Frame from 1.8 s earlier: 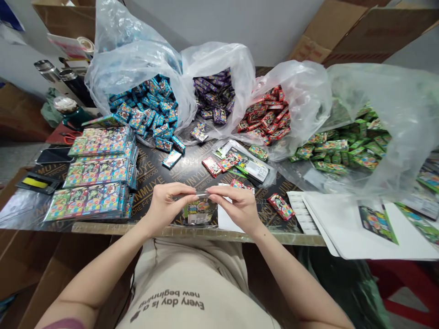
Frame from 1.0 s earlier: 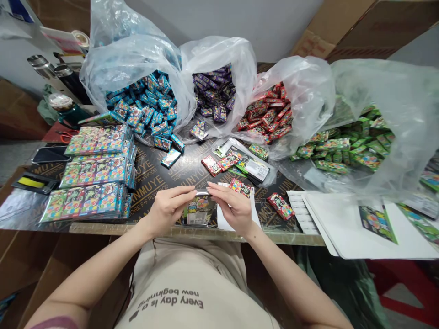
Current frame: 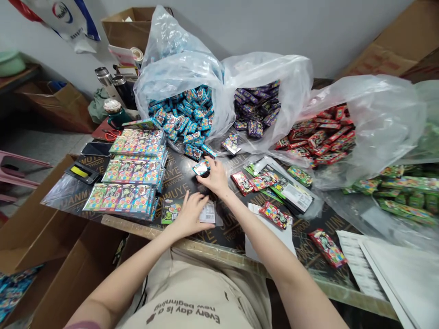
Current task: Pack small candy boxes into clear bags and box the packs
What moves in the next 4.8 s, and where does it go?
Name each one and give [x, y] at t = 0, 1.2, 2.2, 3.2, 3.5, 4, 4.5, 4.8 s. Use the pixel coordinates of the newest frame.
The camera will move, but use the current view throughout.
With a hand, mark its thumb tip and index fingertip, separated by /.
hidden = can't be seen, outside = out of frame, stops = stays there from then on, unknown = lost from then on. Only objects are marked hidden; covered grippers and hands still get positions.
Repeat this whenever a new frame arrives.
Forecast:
blue candy box: [201, 168] [229, 215] hidden hidden hidden hidden hidden hidden
purple candy box: [231, 146] [231, 146] [229, 156] [231, 207] [225, 213] hidden hidden hidden
red candy box: hidden hidden hidden hidden hidden hidden [286, 142] [260, 178]
left hand: [214, 221]/[209, 196] [205, 225]/[210, 190] [212, 203]/[207, 183] [203, 221]/[209, 188] [204, 223]/[210, 188] [204, 219]/[212, 192] [206, 220]/[212, 198] [219, 216]/[219, 195]
right hand: [198, 177]/[204, 158] [222, 228]/[225, 201] [231, 165]/[231, 153] [232, 218]/[234, 198] [225, 228]/[229, 198] [263, 172]/[271, 160] [290, 143]/[291, 138] [273, 169]/[265, 164]

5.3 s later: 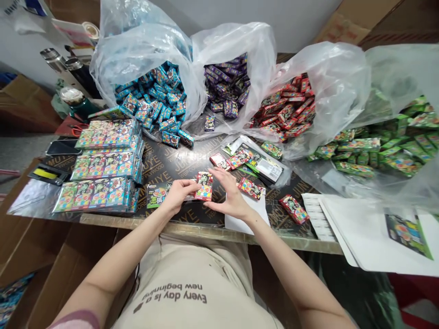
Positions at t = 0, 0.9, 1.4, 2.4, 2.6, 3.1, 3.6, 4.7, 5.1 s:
clear bag with printed card: [171, 194] [183, 191] [181, 192] [180, 191] [180, 190] [201, 193] [199, 201] [204, 204] [203, 203]
green candy box: [272, 149] [272, 149] [273, 147] [217, 185] [213, 190] hidden hidden hidden hidden
left hand: [203, 185]/[201, 189] [193, 201]/[192, 169] [193, 200]/[195, 175] [195, 205]/[195, 173] [188, 204]/[190, 170] [195, 177]/[193, 167] [198, 178]/[196, 172] [202, 184]/[209, 189] [202, 183]/[208, 187]
right hand: [206, 201]/[208, 170] [212, 199]/[216, 173] [276, 154]/[276, 145] [216, 195]/[219, 174] [215, 200]/[217, 177] [221, 167]/[226, 153] [214, 173]/[217, 165] [239, 174]/[234, 168] [232, 182]/[231, 184]

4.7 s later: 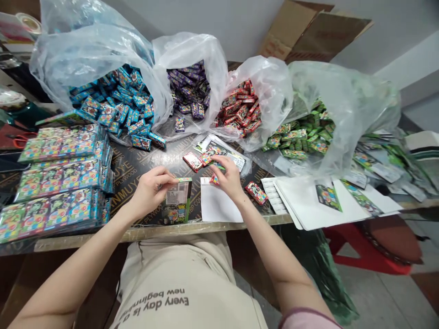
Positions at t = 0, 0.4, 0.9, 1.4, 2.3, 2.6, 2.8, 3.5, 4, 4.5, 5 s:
clear bag with printed card: [177, 200] [176, 200] [176, 200] [176, 200] [176, 200] [176, 200] [176, 200] [175, 200] [175, 200] [166, 193] [159, 185]
red candy box: [217, 177] hidden hidden hidden hidden hidden hidden [232, 190] stops
left hand: [173, 182]/[180, 186] [173, 181]/[179, 184] [172, 182]/[179, 184] [172, 182]/[179, 184] [172, 182]/[179, 184] [172, 182]/[179, 184] [172, 182]/[180, 183] [171, 181]/[174, 182] [176, 182]/[168, 185] [167, 178]/[168, 166] [209, 186]/[206, 187]
right hand: [207, 169]/[203, 164] [205, 178]/[204, 179] [205, 178]/[202, 179] [203, 181]/[206, 178] [207, 181]/[207, 184] [207, 184]/[206, 186] [208, 187]/[204, 188] [178, 175]/[187, 176] [168, 181]/[177, 176] [208, 181]/[208, 178] [210, 186]/[209, 184]

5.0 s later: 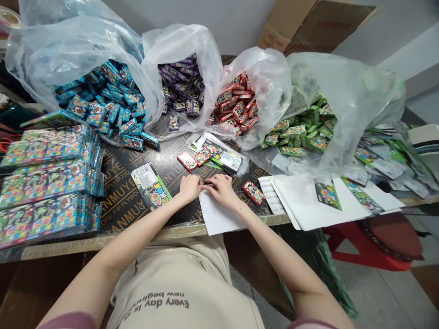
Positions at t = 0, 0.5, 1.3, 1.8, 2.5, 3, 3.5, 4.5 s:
clear bag with printed card: [151, 186] [151, 186] [153, 198] [160, 202] [148, 208] [143, 210] [144, 209] [126, 157]
left hand: [205, 186]/[202, 187] [200, 184]/[200, 182] [165, 187]/[168, 165] [160, 180]/[160, 176] [154, 189]/[159, 189] [150, 190]/[149, 194] [159, 190]/[150, 189] [145, 165]/[146, 159]
right hand: [206, 186]/[205, 184] [213, 185]/[209, 187] [207, 187]/[204, 186] [202, 184]/[202, 180] [171, 177]/[173, 176] [145, 187]/[157, 189] [148, 182]/[160, 172] [283, 196]/[296, 191]

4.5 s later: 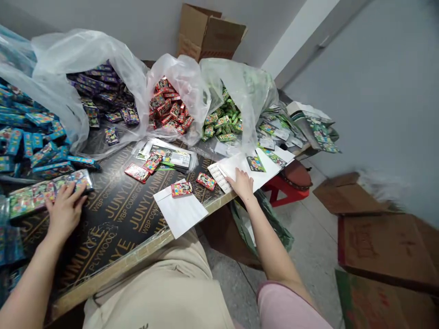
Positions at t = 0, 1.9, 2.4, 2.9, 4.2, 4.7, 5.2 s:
clear bag with printed card: [49, 193] [38, 190] [43, 189] [36, 192] stops
printed cardboard display box: [257, 167] [261, 160] hidden hidden hidden [106, 243] [122, 235]
left hand: [84, 192]/[85, 185] [80, 185]/[79, 175] [79, 185]/[78, 175] [98, 183]/[96, 174] unknown
right hand: [227, 176]/[235, 168] [302, 125]/[303, 128] unknown

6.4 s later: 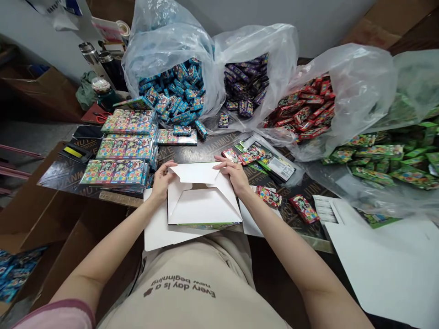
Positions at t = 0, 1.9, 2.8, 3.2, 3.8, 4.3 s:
printed cardboard display box: [202, 196] [266, 222] [214, 189] [239, 168] [213, 161] [209, 172]
left hand: [177, 173]/[178, 165] [225, 226]/[214, 188] [190, 184]/[191, 179] unknown
right hand: [221, 169]/[214, 168] [438, 253]/[384, 141] [221, 181]/[236, 150] [324, 174]/[309, 154] [254, 206]/[280, 186] [187, 192]/[181, 187]

